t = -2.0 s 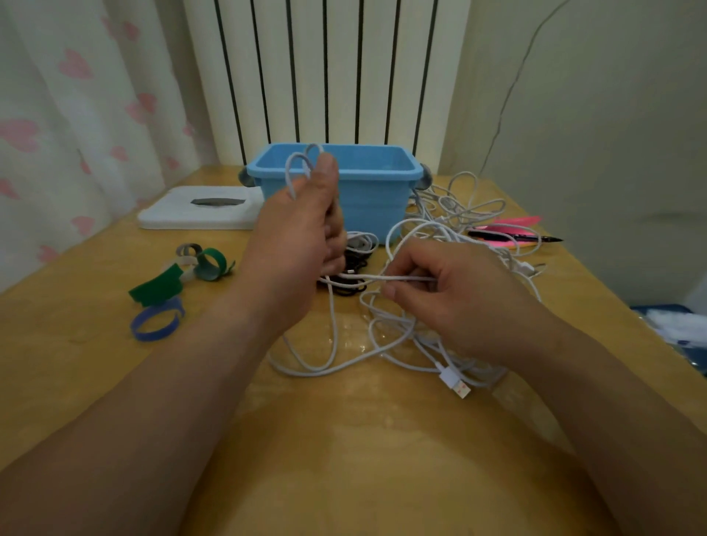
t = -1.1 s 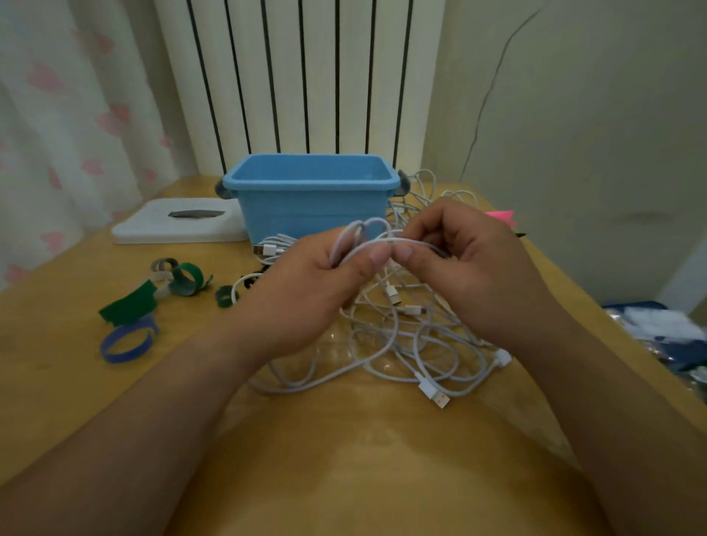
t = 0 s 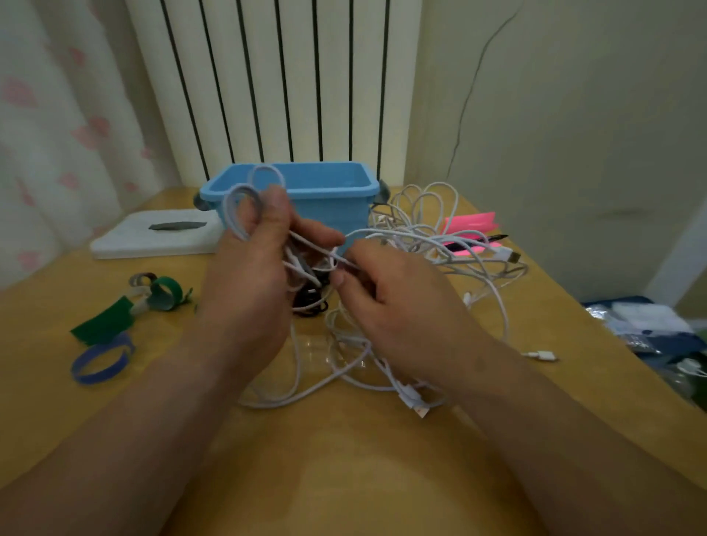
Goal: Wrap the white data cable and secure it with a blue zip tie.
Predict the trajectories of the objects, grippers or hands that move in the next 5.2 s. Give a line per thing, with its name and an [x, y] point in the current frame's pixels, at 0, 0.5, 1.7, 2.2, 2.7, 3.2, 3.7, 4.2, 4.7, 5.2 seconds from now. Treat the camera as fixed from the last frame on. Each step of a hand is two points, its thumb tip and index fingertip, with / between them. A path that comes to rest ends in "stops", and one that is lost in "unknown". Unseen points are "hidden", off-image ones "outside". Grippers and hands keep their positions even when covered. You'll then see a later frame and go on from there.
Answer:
white data cable: [282, 234] [260, 212] [348, 296] [286, 272] [316, 252] [374, 300] [207, 211] [316, 301] [279, 256] [346, 328]
left hand: [278, 192]/[328, 234] [276, 161]/[276, 208] [379, 308]/[360, 376] [319, 250]/[351, 270] [342, 236]/[339, 295] [402, 310]/[380, 351] [246, 202]/[241, 265] [382, 290]/[396, 314] [309, 219]/[328, 245] [387, 359]/[367, 381]
right hand: [334, 271]/[350, 286] [413, 270]/[390, 267] [393, 139]/[421, 199] [323, 331]/[316, 350] [403, 316]/[432, 345] [417, 318]/[449, 352] [444, 279]/[455, 306] [380, 326]/[368, 330] [420, 365]/[431, 384] [437, 330]/[452, 347]

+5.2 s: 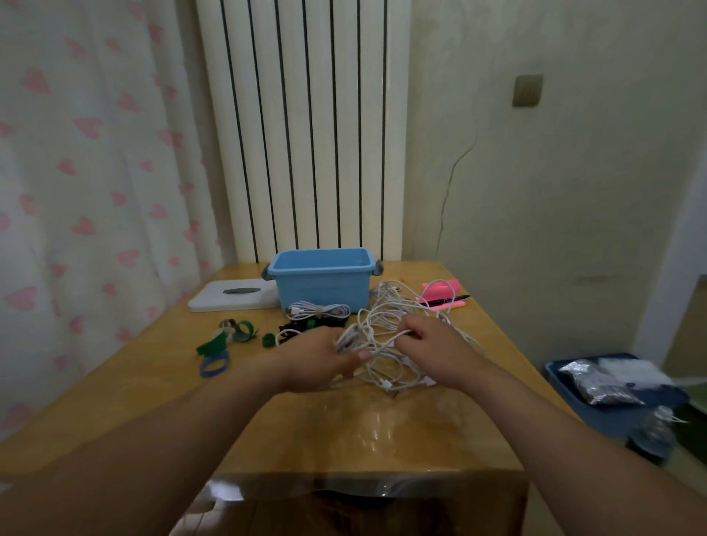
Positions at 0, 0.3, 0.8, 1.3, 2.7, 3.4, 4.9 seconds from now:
white data cable: [351, 337] [357, 341] [347, 316] [332, 325] [346, 339] [333, 310] [359, 330]
left hand: [370, 349]/[362, 364] [376, 353]/[367, 367] [376, 311]/[379, 323] [340, 301]/[357, 319] [360, 356]/[357, 358] [363, 298]/[364, 316] [369, 347]/[364, 349]
right hand: [398, 340]/[406, 348] [393, 330]/[403, 350] [367, 337]/[363, 346] [363, 356]/[372, 373] [377, 307]/[385, 324] [360, 321]/[363, 323] [375, 345]/[374, 341]

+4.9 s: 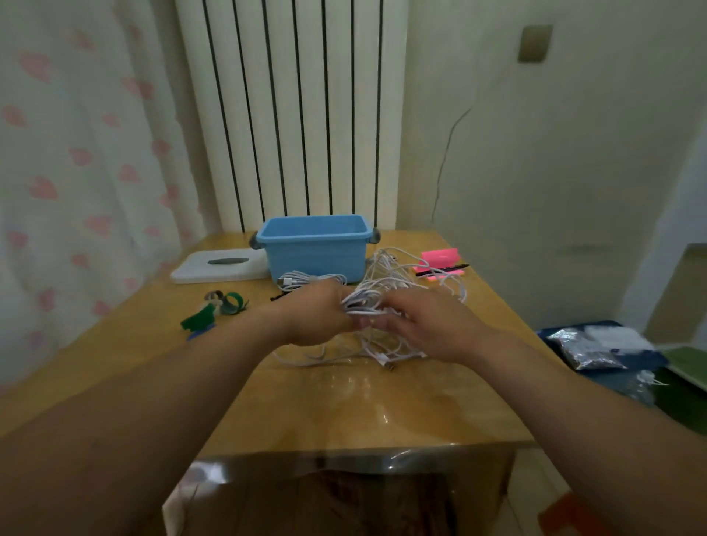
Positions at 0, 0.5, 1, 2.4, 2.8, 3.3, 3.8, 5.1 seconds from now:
white data cable: [360, 302] [344, 291] [338, 282] [331, 271] [218, 217] [170, 232] [286, 253] [296, 254]
blue cable tie strap: [199, 333] [199, 333] [199, 333] [199, 333] [231, 318] [268, 302] [303, 286] [315, 271]
left hand: [371, 319]/[366, 321] [361, 307]/[352, 317] [354, 296]/[354, 310] [337, 279]/[325, 286] [224, 218]/[236, 238] [165, 221]/[183, 232] [293, 253]/[296, 270] [307, 263]/[307, 271]
right hand: [377, 317]/[376, 313] [372, 296]/[372, 298] [332, 279]/[346, 259] [323, 241]/[333, 260] [269, 274]/[272, 282] [199, 352]/[207, 348] [308, 278]/[311, 288] [317, 273]/[316, 268]

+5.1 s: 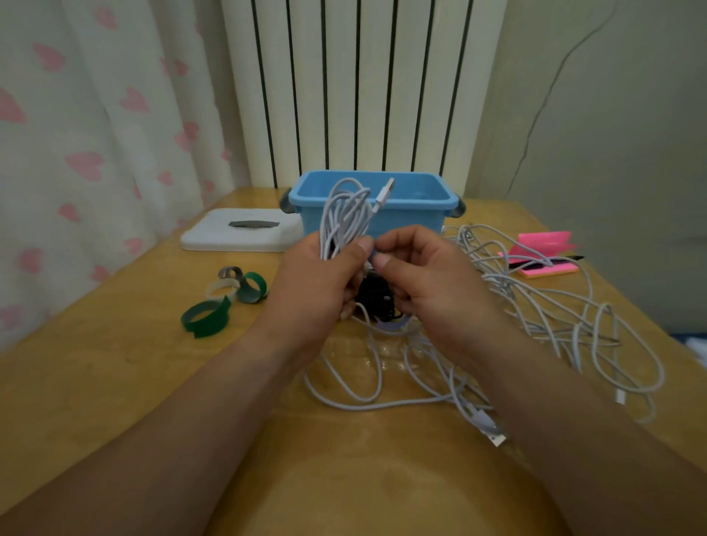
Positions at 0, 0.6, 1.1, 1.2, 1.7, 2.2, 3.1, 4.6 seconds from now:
white data cable: [347, 227] [371, 242] [379, 254] [375, 246] [360, 228] [365, 235] [383, 230] [381, 229]
blue cable tie strap: [373, 256] [342, 255] [347, 248] [348, 246] [354, 238] [354, 246] [371, 236] [375, 228]
left hand: [363, 243]/[363, 256] [370, 284]/[384, 291] [367, 242]/[398, 260] [361, 234]/[391, 253] [340, 227]/[364, 251] [345, 216]/[380, 209] [375, 248]/[368, 245] [366, 213]/[387, 267]
right hand: [376, 259]/[377, 252] [353, 259]/[351, 281] [373, 248]/[380, 271] [372, 245]/[370, 264] [365, 244]/[366, 257] [364, 253]/[352, 255] [384, 243]/[372, 250] [386, 236]/[372, 249]

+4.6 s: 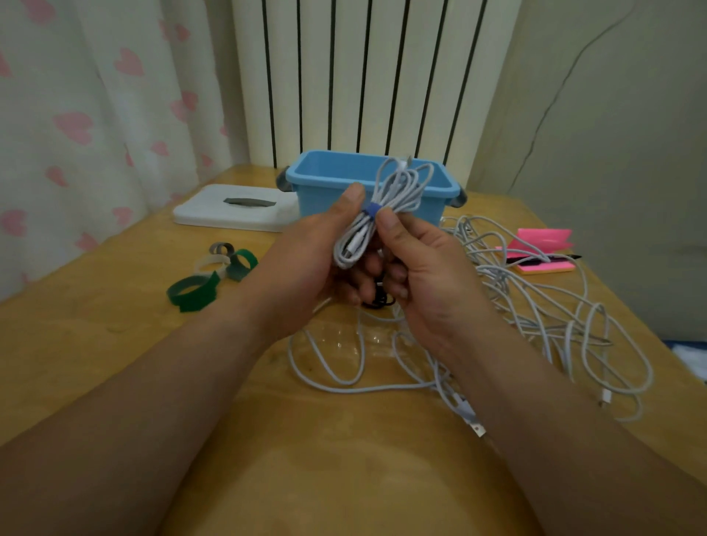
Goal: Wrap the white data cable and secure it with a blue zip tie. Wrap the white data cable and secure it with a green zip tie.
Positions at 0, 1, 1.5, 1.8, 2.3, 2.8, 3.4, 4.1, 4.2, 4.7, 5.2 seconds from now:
white data cable: [378, 210] [383, 194] [401, 195] [370, 210] [318, 261] [341, 281] [418, 350] stops
blue cable tie strap: [372, 210] [381, 200] [406, 191] [395, 220] hidden hidden [358, 268] stops
white data cable: hidden hidden hidden hidden hidden hidden [509, 352] [508, 331] [525, 322] [551, 336] [521, 343]
left hand: [364, 194]/[382, 251] [361, 204]/[376, 231] [366, 193]/[376, 248] [299, 179]/[318, 218] [300, 182]/[312, 219] [391, 246]/[381, 284] [432, 324]/[427, 345] [429, 321]/[411, 307] [436, 370]/[420, 337] [422, 393]/[421, 395] [382, 264]/[395, 309]
right hand: [384, 219]/[368, 232] [384, 218]/[382, 228] [409, 205]/[390, 205] [400, 218]/[391, 208] [348, 264]/[350, 266] [413, 310]/[422, 332] [502, 331]/[490, 320] [535, 299]/[518, 298] [565, 281]/[541, 281] [606, 331]/[597, 315] [597, 340]/[560, 339]

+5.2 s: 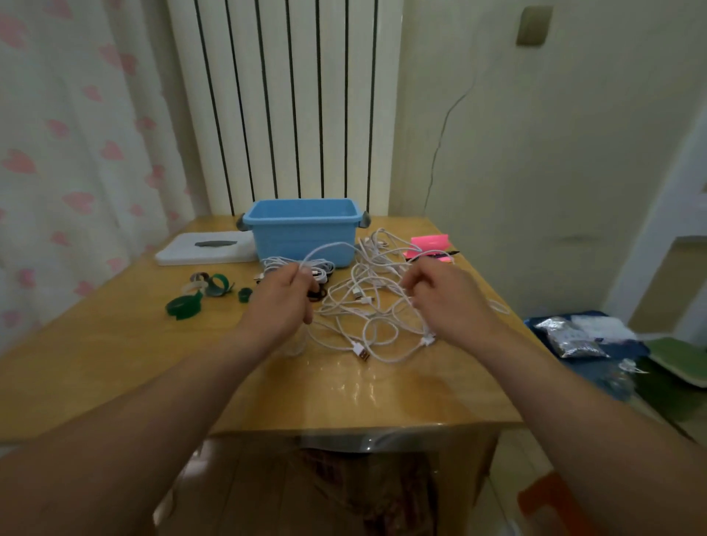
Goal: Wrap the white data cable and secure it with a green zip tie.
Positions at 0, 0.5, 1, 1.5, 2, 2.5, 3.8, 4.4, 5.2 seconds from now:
white data cable: [387, 296] [414, 307] [430, 187] [379, 210] [308, 227] [319, 222] [332, 245] [321, 241] [304, 246]
left hand: [304, 264]/[317, 289] [342, 294]/[337, 274] [363, 243]/[366, 237] [341, 157]/[356, 191] [242, 142]/[248, 158] [282, 194]/[304, 223] [330, 263]/[343, 267] [317, 242]/[316, 268] [300, 224]/[320, 247]
right hand: [424, 288]/[403, 289] [401, 362]/[403, 355] [453, 134]/[452, 149] [398, 201]/[391, 195] [409, 283]/[406, 273] [318, 231]/[312, 247] [330, 252]/[328, 236] [343, 241]/[352, 251] [316, 257]/[325, 253]

